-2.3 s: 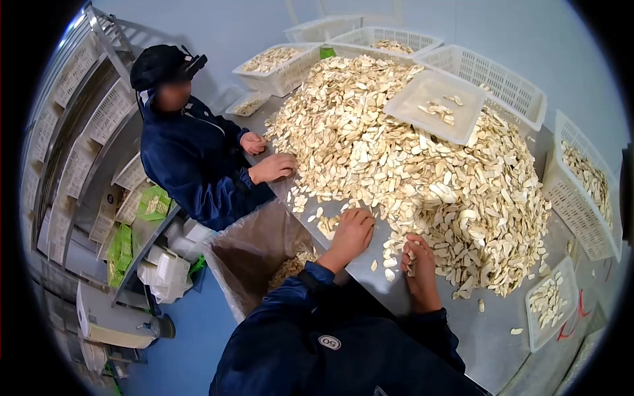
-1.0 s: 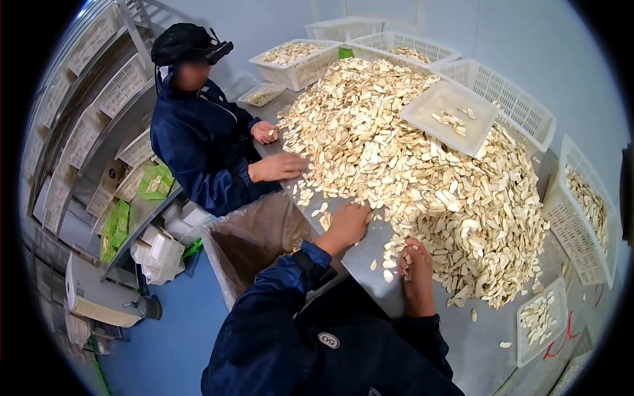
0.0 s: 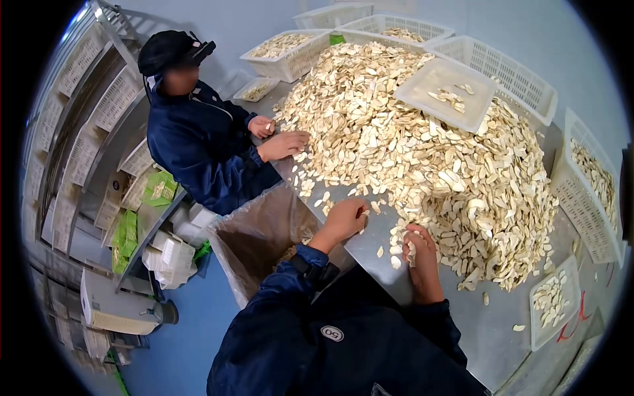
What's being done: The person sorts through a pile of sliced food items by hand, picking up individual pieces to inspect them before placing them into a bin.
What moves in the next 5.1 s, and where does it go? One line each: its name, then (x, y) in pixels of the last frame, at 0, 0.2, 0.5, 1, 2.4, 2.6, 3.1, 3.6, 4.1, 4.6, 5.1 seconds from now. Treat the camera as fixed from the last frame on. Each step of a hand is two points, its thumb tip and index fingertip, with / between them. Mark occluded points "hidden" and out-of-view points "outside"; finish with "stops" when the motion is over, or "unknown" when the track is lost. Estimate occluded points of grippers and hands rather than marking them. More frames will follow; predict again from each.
handful of pale dried slices: (410, 251) (409, 251) (410, 251) (409, 247) (413, 249) (415, 246) (523, 268) (551, 293) hidden hidden hidden
left hand: (364, 218)/(361, 215) (367, 199)/(366, 195) (372, 183)/(376, 179) (393, 205)/(396, 200) (378, 197)/(379, 186) (381, 206)/(382, 193) (378, 222)/(380, 214) (372, 224)/(378, 217) (369, 233)/(373, 229) (343, 203)/(346, 197) (352, 212)/(355, 208)
right hand: (410, 236)/(408, 227) (408, 236)/(406, 228) (410, 235)/(407, 228) (411, 229)/(406, 225) (417, 227)/(410, 227) (421, 228)/(412, 227) (545, 256)/(538, 246) (582, 304)/(581, 293) (424, 216)/(420, 214) (409, 220)/(406, 216) (406, 222)/(402, 218)

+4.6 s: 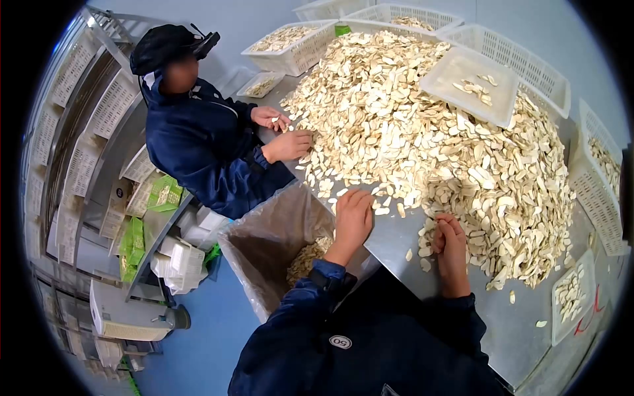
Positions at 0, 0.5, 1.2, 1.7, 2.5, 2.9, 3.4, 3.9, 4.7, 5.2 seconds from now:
handful of pale dried slices: hidden hidden hidden (411, 230) (427, 243) stops
small cluster of dried slices: (351, 210) (351, 210) (351, 210) (351, 210) (326, 219) hidden hidden hidden hidden hidden
left hand: (369, 205)/(372, 198) (378, 215)/(382, 210) (378, 212)/(379, 200) (402, 224)/(402, 212) (363, 209)/(360, 203) (389, 189)/(390, 182) (393, 193)/(390, 187) (388, 180)/(377, 179) (404, 148)/(397, 140) (406, 188)/(407, 183)
right hand: (441, 221)/(437, 218) (437, 223)/(433, 219) (434, 224)/(431, 220) (424, 226)/(415, 222) (429, 228)/(426, 222) stops

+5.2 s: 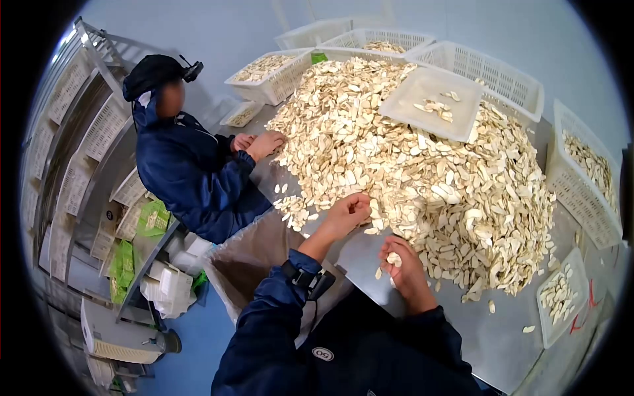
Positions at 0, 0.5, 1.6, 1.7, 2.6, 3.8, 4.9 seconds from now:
left hand: (369, 209)/(371, 205) (377, 241)/(380, 241) (352, 189)/(346, 188) (352, 177)/(346, 173) (353, 197)/(351, 193) (371, 323)/(373, 320) (361, 199)/(364, 195)
right hand: (394, 245)/(387, 239) (382, 252)/(379, 249) (388, 247)/(382, 242) (388, 248)/(382, 243) (396, 242)/(391, 240) (402, 240)/(397, 238) (392, 245)/(385, 246)

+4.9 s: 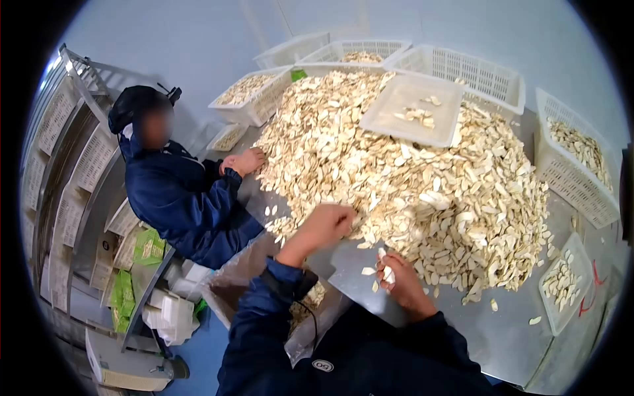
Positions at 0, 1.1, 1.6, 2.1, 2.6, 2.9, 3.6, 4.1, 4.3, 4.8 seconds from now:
left hand: (349, 216)/(352, 211) (325, 230)/(325, 221) (338, 241)/(338, 231) (354, 250)/(353, 239) (338, 247)/(337, 242) (331, 248)/(328, 242) (349, 250)/(349, 245) (336, 249)/(336, 241) (326, 241)/(324, 233) (341, 242)/(341, 239)

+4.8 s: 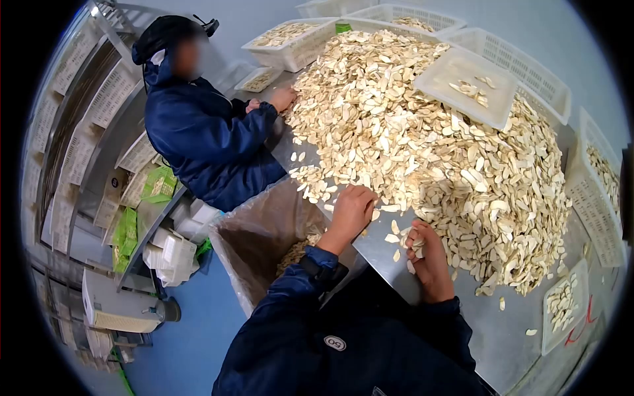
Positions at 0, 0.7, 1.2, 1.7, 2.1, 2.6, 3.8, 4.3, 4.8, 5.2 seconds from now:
left hand: (372, 202)/(373, 198) (366, 189)/(364, 180) (360, 180)/(361, 173) (366, 184)/(367, 178) (370, 186)/(369, 182) (365, 190)/(369, 183) (399, 232)/(400, 223) (399, 234)/(402, 221) (399, 234)/(402, 222) (365, 206)/(367, 200)
right hand: (421, 226)/(415, 222) (419, 226)/(414, 223) (417, 227)/(411, 223) (416, 227)/(411, 224) (417, 227)/(410, 224) (417, 227)/(410, 224) (403, 232)/(398, 234) (405, 232)/(398, 236) (404, 232)/(398, 237) (418, 227)/(412, 230)

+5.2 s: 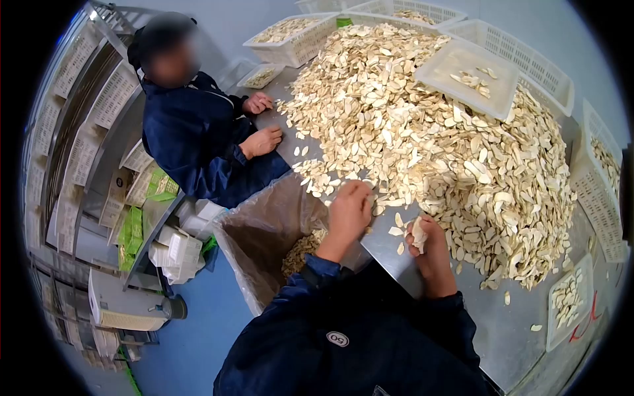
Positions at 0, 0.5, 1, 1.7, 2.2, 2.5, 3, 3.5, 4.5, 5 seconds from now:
left hand: (368, 198)/(369, 193) (356, 178)/(354, 172) (382, 191)/(382, 180) (378, 215)/(378, 209) (376, 207)/(375, 203) (387, 206)/(387, 199) (368, 199)/(372, 197) (336, 311)/(359, 329) (309, 313)/(346, 328) (397, 177)/(396, 177)

